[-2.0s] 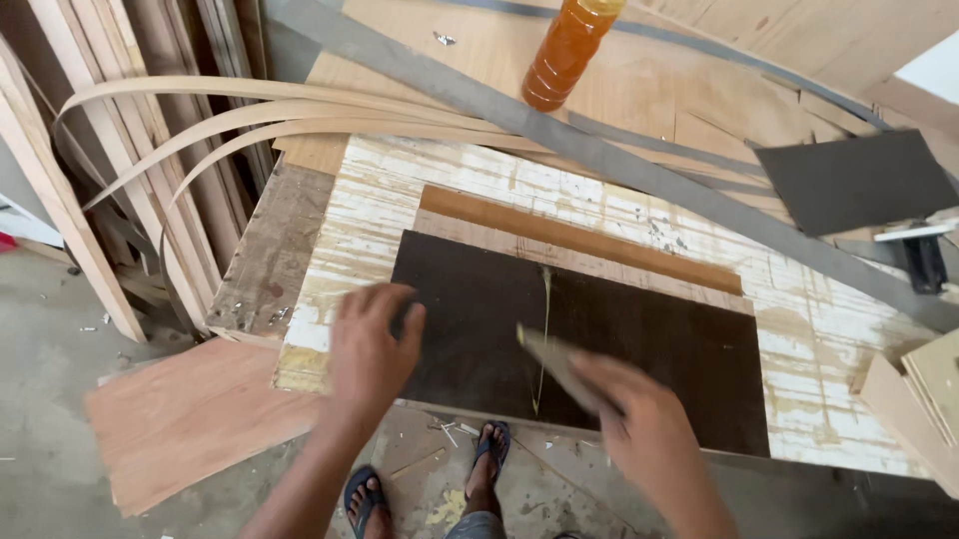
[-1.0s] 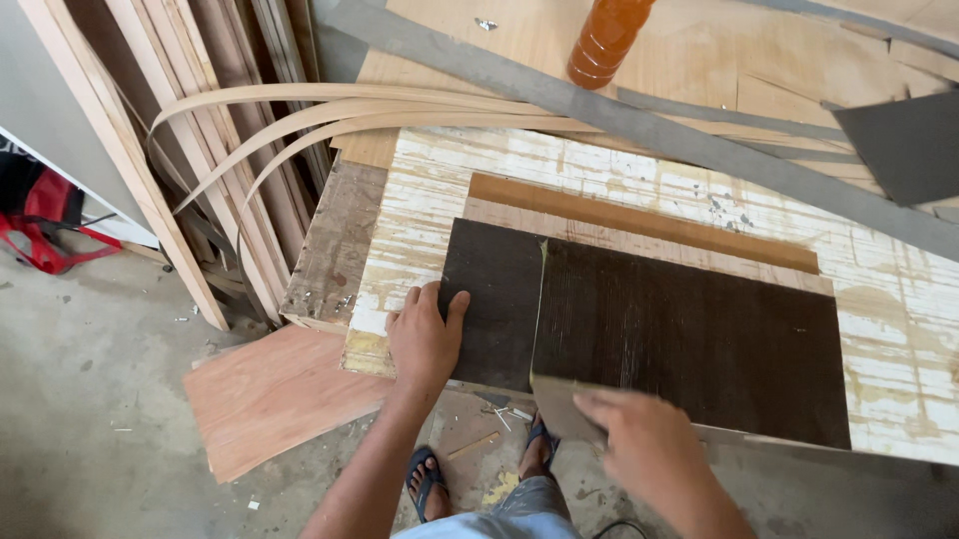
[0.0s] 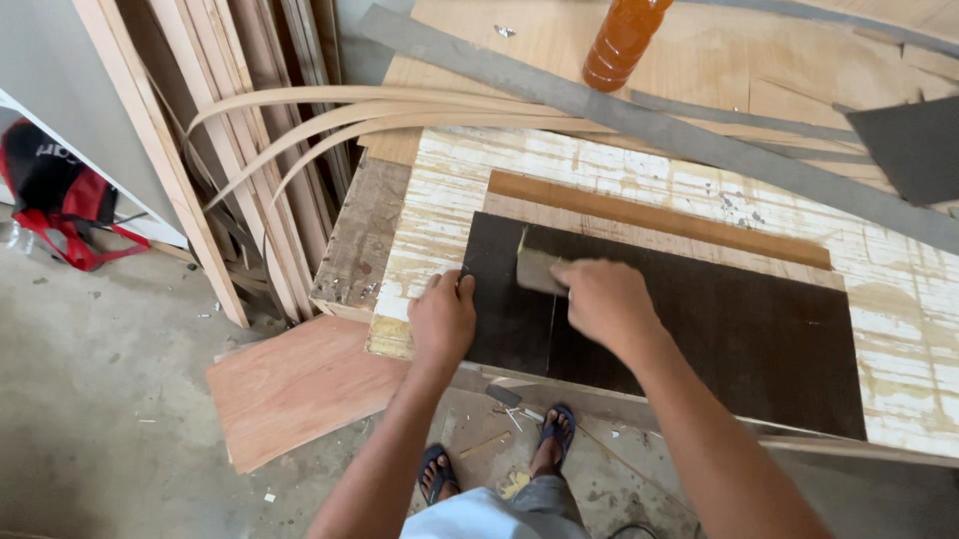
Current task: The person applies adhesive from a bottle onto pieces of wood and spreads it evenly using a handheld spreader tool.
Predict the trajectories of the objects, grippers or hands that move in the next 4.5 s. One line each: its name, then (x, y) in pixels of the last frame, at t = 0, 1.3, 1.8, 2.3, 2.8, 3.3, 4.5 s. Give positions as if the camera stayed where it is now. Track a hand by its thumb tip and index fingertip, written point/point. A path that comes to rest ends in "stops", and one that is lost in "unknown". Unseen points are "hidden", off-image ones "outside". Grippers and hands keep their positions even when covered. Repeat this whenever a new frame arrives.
grey glue spreader: (542, 271) (574, 293) (805, 332) (850, 477) (768, 387) (671, 361) (489, 358)
wide dark brown laminate sheet: (662, 323) (651, 311) (628, 318) (642, 320) (638, 322) (646, 325) (652, 325)
left hand: (470, 286)/(463, 288) (459, 283)/(454, 292) (460, 285)/(444, 291) (458, 283)/(439, 291) (457, 283)/(439, 285) (463, 284)/(448, 286) (465, 307)/(459, 304)
right hand: (583, 312)/(566, 304) (613, 313)/(566, 310) (864, 358)/(782, 352) (899, 507)/(829, 491) (824, 442)/(781, 403) (696, 419)/(688, 410) (528, 403)/(515, 391)

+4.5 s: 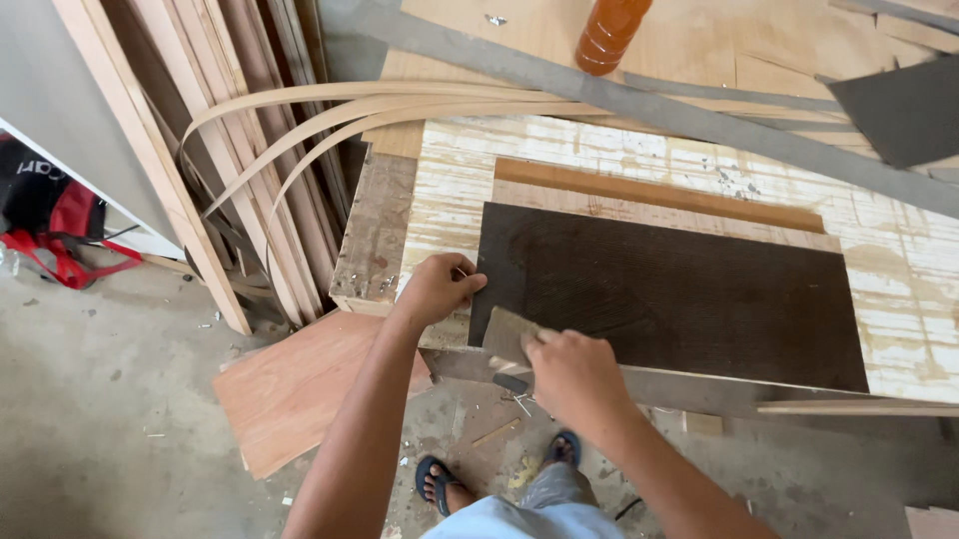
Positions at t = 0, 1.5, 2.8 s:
grey glue spreader: (512, 338) (497, 234) (508, 219)
left hand: (485, 291)/(477, 290) (485, 320)/(479, 326) (480, 329)/(477, 333)
right hand: (555, 378)/(540, 369) (527, 264)/(523, 263) (544, 244)/(543, 249)

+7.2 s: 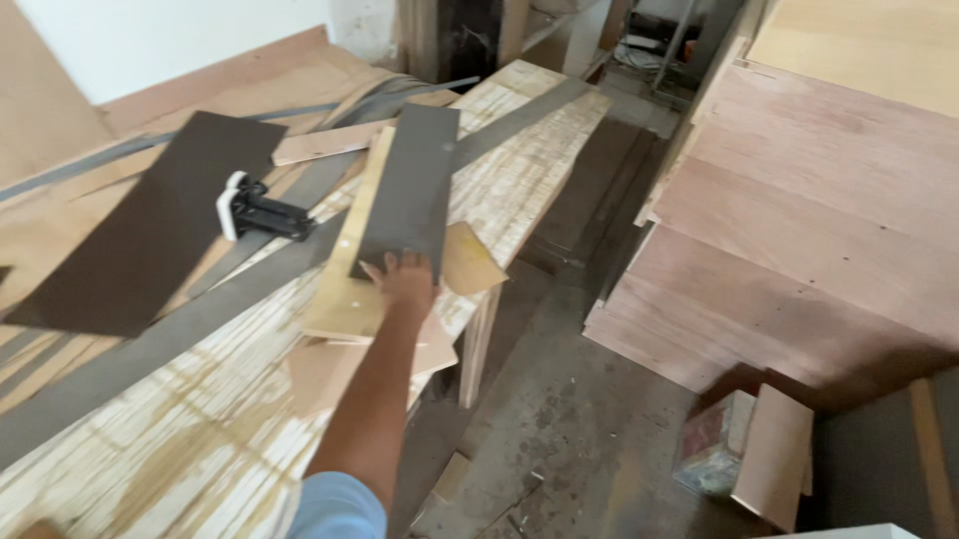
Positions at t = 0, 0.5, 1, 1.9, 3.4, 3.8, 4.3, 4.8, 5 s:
narrow dark grey laminate strip: (409, 192) (239, 214) outside outside outside outside outside outside outside
left hand: (437, 298)/(422, 272) outside unknown

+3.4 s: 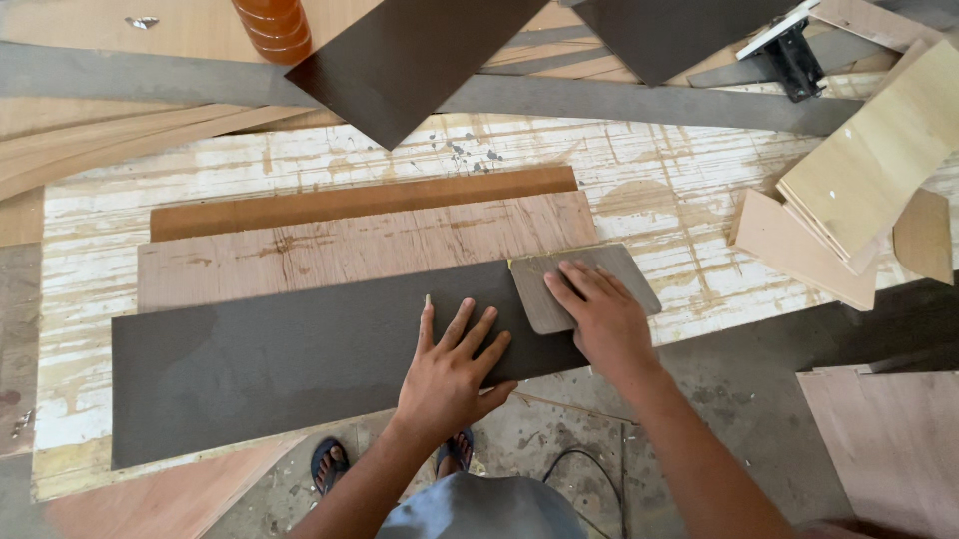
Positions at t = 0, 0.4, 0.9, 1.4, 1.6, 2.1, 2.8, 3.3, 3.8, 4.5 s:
grey glue spreader: (581, 287) (599, 285) (616, 335) (561, 305) (532, 291) (547, 360) (479, 305) (498, 325) (458, 320) (462, 324)
narrow dark grey laminate strip: (367, 359) (368, 357) (366, 355) (373, 354) (378, 350) (369, 358) (374, 351) (374, 351) (376, 350) (387, 366)
left hand: (512, 392)/(509, 346) (518, 392)/(512, 343) (518, 392)/(509, 343) (478, 415)/(462, 347) (432, 426)/(428, 368) (428, 414)/(427, 369) (372, 435)/(365, 379) (369, 426)/(366, 381) (372, 434)/(364, 378) (367, 444)/(353, 414)
right hand: (584, 326)/(551, 288) (606, 315)/(567, 281) (656, 370)/(584, 334) (576, 349)/(535, 307) (536, 332)/(501, 292) (579, 394)/(529, 353) (484, 342)/(448, 299) (514, 374)/(466, 325) (474, 361)/(427, 317) (490, 364)/(447, 325)

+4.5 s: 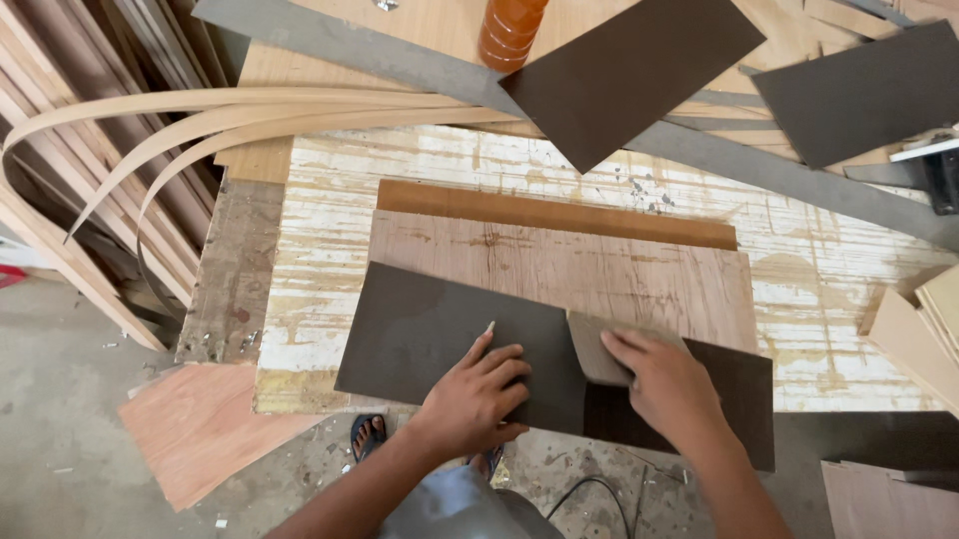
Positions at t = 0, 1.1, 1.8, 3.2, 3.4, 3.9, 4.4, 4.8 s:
grey glue spreader: (622, 347) hidden (581, 335) (549, 347) (534, 454) (543, 330) (530, 354) (735, 369)
narrow dark grey laminate strip: (557, 370) (546, 356) (555, 348) (543, 344) (538, 346) (551, 348) (552, 343) (520, 341)
left hand: (527, 435)/(520, 405) (517, 439)/(519, 390) (466, 417)/(465, 369) (430, 374)/(440, 383) (429, 373)/(440, 382) (432, 379)/(442, 377) (408, 338)/(395, 309) (404, 314)/(366, 287)
right hand: (645, 391)/(606, 344) outside/(571, 509) (579, 377)/(548, 326) (547, 405)/(516, 340) (560, 496)/(514, 443) (568, 391)/(558, 345) (545, 375)/(514, 375) (786, 397)/(717, 398)

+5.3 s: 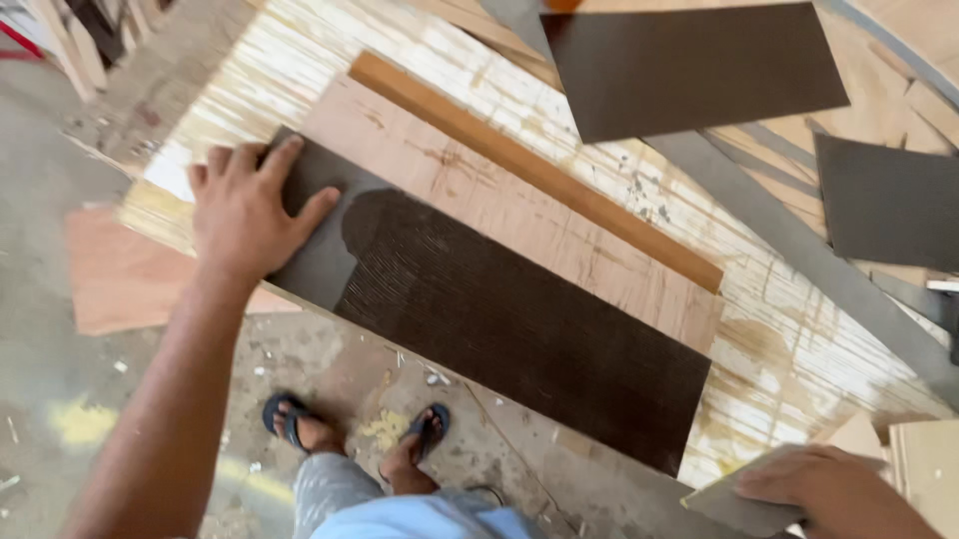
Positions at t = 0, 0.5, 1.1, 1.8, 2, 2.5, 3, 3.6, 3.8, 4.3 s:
grey glue spreader: (752, 491) (722, 396) (416, 225) (377, 237) (410, 234) (356, 295) (371, 224) (314, 294) (267, 373) (353, 212)
narrow dark grey laminate strip: (479, 307) (474, 293) (441, 292) (432, 274) (426, 275) (420, 268) (426, 276) (425, 274) (415, 272) (402, 272)
left hand: (329, 204)/(292, 153) (309, 195)/(286, 146) (231, 216)/(233, 226) (252, 219)/(257, 232) (252, 221)/(254, 233) (242, 215)/(236, 228) (245, 215)/(250, 228) (242, 216)/(248, 228) (248, 217)/(232, 230) (223, 230)/(240, 236)
right hand: (762, 534)/(729, 499) (719, 431)/(754, 425) (395, 258)/(431, 224) (367, 282)/(350, 223) (398, 284)/(385, 219) (366, 342)/(345, 285) (358, 264)/(342, 201) (330, 339)/(301, 286) (279, 390)/(275, 370) (337, 270)/(358, 288)

